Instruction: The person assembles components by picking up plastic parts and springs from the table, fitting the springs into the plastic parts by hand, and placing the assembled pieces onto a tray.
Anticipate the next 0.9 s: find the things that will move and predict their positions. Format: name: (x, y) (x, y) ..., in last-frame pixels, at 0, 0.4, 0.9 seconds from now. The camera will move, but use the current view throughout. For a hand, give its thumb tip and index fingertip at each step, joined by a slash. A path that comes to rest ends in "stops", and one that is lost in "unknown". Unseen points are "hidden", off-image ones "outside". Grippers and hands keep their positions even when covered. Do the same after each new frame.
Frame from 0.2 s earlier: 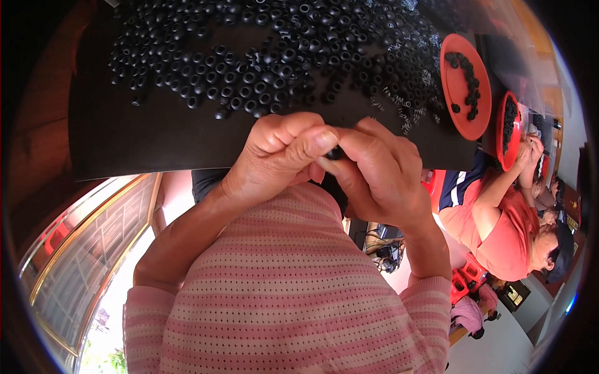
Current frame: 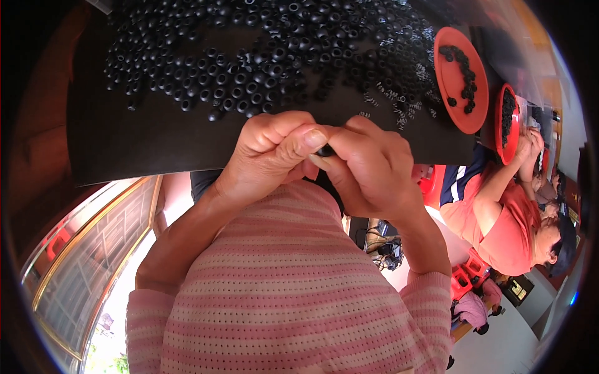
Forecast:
small black plastic cap with spring: (325, 150) (412, 109) (464, 93)
left hand: (317, 132)/(324, 155) (346, 163)/(330, 178) (397, 344)/(409, 324)
right hand: (315, 154)/(321, 138) (406, 112)/(415, 96) (459, 96)/(465, 83)

